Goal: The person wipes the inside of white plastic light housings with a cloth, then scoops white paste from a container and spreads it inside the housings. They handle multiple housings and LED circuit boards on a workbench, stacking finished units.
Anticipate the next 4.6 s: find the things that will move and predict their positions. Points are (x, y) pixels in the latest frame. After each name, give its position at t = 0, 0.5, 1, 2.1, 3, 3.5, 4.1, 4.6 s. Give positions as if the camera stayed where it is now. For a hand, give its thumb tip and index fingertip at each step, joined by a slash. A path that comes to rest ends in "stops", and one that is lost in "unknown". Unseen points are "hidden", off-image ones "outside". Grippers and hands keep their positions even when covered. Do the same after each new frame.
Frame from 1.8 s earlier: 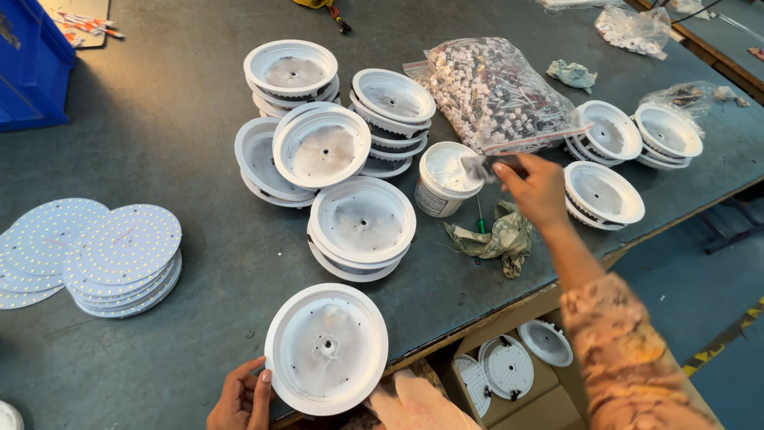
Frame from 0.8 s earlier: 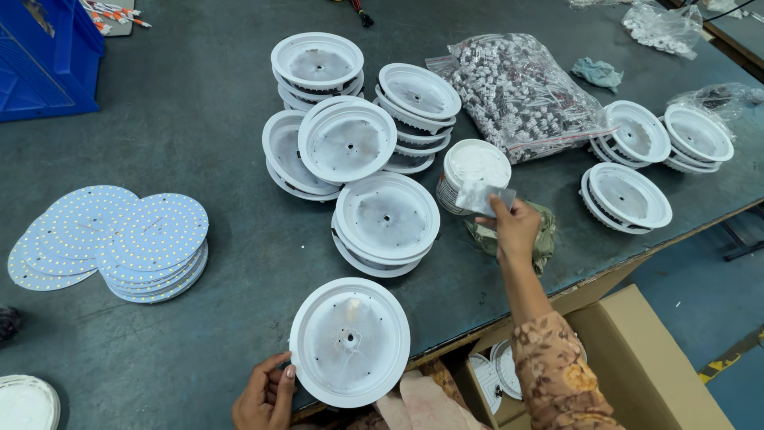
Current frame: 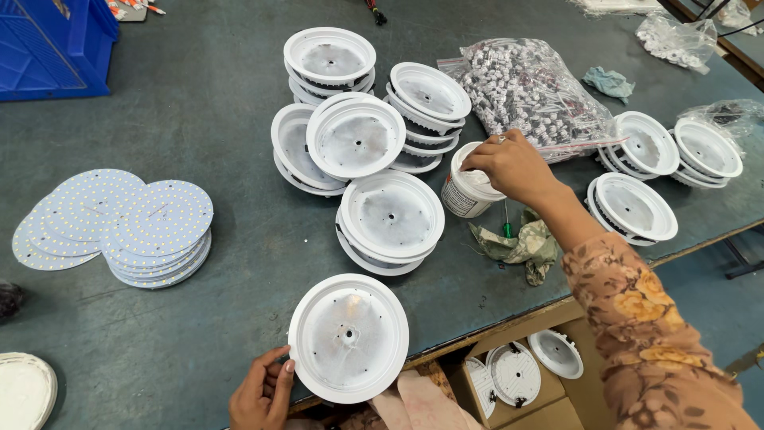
small metal scraper: (473, 173) (503, 149) (521, 176) (471, 206) (600, 129) (508, 167) (504, 168) (518, 153)
round white light housing: (349, 337) (346, 336) (346, 334) (350, 335) (349, 334) (346, 335) (343, 345) (336, 350)
right hand: (485, 167)/(468, 169) (523, 150)/(507, 149) (522, 178)/(521, 172) (476, 207)/(469, 206) (600, 146)/(593, 141) (532, 180)/(518, 167) (532, 181)/(507, 174) (527, 154)/(520, 146)

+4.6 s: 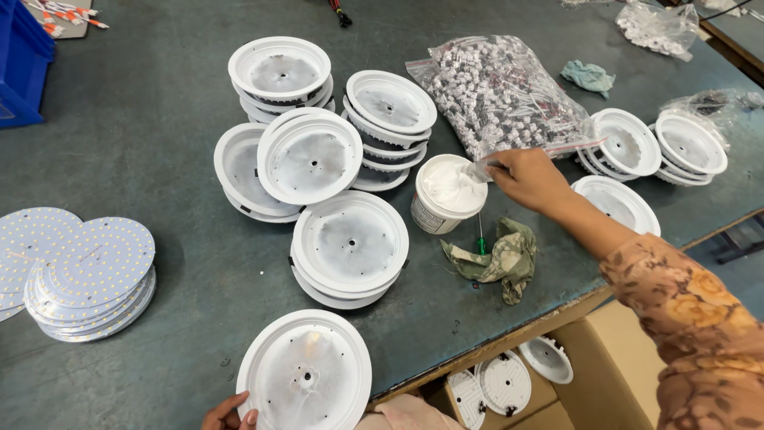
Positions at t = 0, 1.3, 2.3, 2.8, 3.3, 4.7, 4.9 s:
small metal scraper: (482, 170) (451, 175) (456, 185) (463, 173) (462, 170) (509, 144) (478, 164)
left hand: (256, 397)/(241, 386) (263, 398)/(251, 382) (254, 407)/(244, 394) stops
right hand: (491, 171)/(485, 162) (467, 172)/(454, 167) (477, 180)/(459, 177) (475, 182)/(457, 177) (479, 181)/(462, 175) (523, 152)/(520, 142) (499, 165)/(494, 156)

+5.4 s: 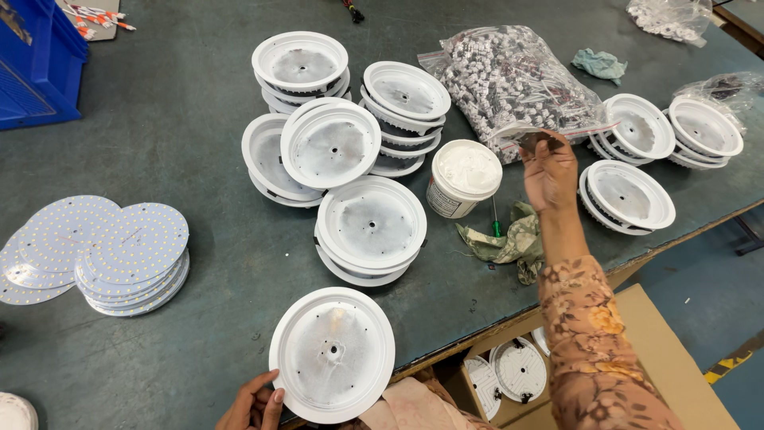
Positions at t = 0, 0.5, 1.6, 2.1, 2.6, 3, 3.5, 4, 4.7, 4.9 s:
small metal scraper: (525, 137) (501, 150) (334, 286) (285, 337) (284, 340) (293, 350) (320, 314) (335, 332) (298, 325) (278, 346)
round white light housing: (333, 352) (332, 351) (337, 335) (325, 343) (321, 341) (319, 341) stops
left hand: (278, 387)/(269, 373) (278, 386)/(269, 371) (281, 331)/(278, 320) (274, 323)/(277, 313) (269, 324)/(273, 313) (264, 326)/(269, 313) stops
right hand: (541, 144)/(542, 135) (523, 158)/(524, 147) (366, 267)/(352, 266) (321, 328)/(289, 333) (315, 336)/(289, 335) (325, 351)/(292, 351) (354, 318)/(325, 319) (366, 331)/(336, 328) (331, 327)/(305, 325) (309, 346)/(280, 344)

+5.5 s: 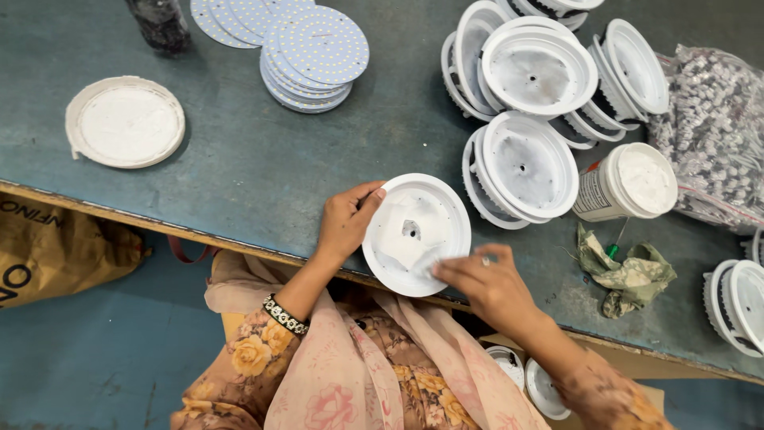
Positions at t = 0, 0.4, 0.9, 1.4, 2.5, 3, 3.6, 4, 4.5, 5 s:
small metal scraper: (429, 266) (398, 227) (430, 232) (409, 223) (683, 203) (673, 194) (702, 190) (701, 187) (695, 189) (650, 188)
round white light housing: (415, 234) (414, 233) (385, 226) (386, 220) (399, 230) stops
round LED circuit board: (323, 44) (323, 44) (323, 44) (323, 44) (332, 46) (434, 125) (599, 183) (622, 192) (622, 204) (629, 206)
left hand: (382, 191)/(386, 183) (380, 189)/(385, 181) (347, 227)/(332, 226) (345, 197)/(341, 188) (356, 85)/(323, 7) (409, 104)/(436, 97) (576, 139)/(591, 166) (595, 146)/(619, 182) (600, 158)/(624, 195) (605, 160)/(633, 191)
right hand: (456, 280)/(435, 267) (420, 241)/(400, 227) (454, 245)/(443, 228) (432, 241)/(408, 226) (702, 213)/(699, 198) (695, 204)/(690, 191) (716, 207)/(717, 196) (712, 199)/(712, 187) (706, 199)/(703, 185) (664, 198)/(656, 183)

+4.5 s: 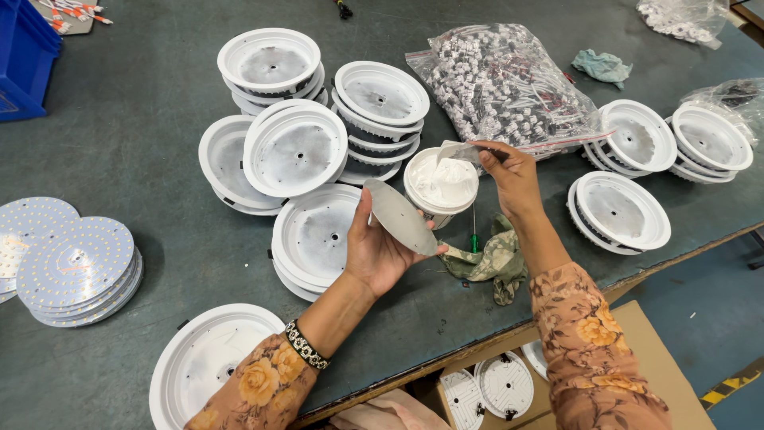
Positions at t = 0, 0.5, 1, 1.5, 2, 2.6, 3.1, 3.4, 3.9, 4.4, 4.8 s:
small metal scraper: (468, 152) (422, 183) (381, 200) (332, 220) (277, 240) (269, 272) (264, 300) (272, 307) (290, 306) (312, 304) (246, 331)
round LED circuit board: (400, 217) (403, 217) (367, 235) (291, 264) (263, 277) (251, 282) (253, 275) (255, 284) (244, 308) (213, 324) (206, 322)
left hand: (360, 192)/(411, 199) (361, 193)/(415, 192) (332, 229)/(364, 187) (327, 308)/(289, 191) (277, 312)/(263, 196) (232, 316)/(254, 200) (218, 294)/(251, 208) (200, 289)/(267, 215) (174, 295)/(264, 226) (148, 340)/(230, 226) (172, 349)/(213, 224)
right hand: (479, 155)/(473, 145) (435, 185)/(425, 176) (408, 208)/(396, 193) (345, 225)/(338, 208) (310, 256)/(291, 237) (305, 288)/(281, 273) (307, 316)/(275, 304) (318, 315)/(288, 317) (339, 312)/(310, 319) (356, 306)/(331, 303) (314, 332)/(261, 332)

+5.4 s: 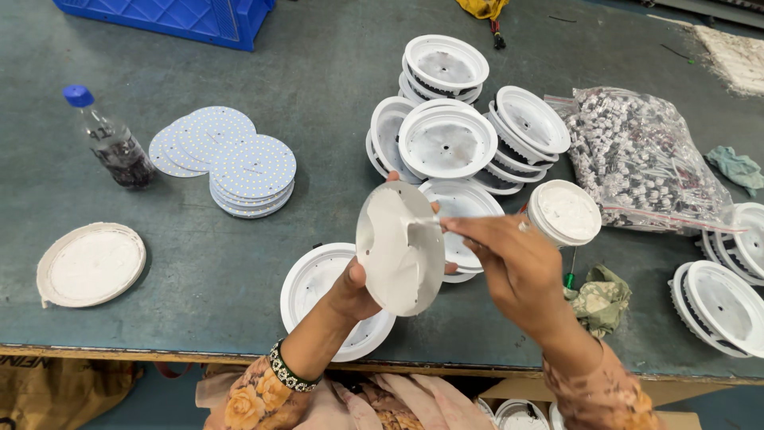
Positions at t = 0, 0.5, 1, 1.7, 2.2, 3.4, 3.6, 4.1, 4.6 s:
small metal scraper: (430, 222) (409, 247) (440, 256) (451, 244) (426, 222) (373, 275) (388, 263) (369, 281) (367, 251)
round LED circuit board: (400, 247) (393, 252) (395, 259) (392, 262) (405, 262) (335, 234) stops
left hand: (351, 265)/(396, 177) (346, 266)/(389, 181) (369, 334)/(384, 186) (373, 353)/(375, 190) (407, 355)/(386, 204) (281, 229)/(325, 177) (281, 233)/(327, 179) (272, 227)/(342, 179) (282, 241)/(336, 173)
right hand: (472, 240)/(455, 223) (454, 262)/(427, 248) (469, 267)/(451, 247) (478, 254)/(467, 239) (439, 239)/(434, 218) (408, 300)/(390, 286) (424, 277)/(402, 262) (411, 286)/(387, 284) (411, 257)/(383, 246)

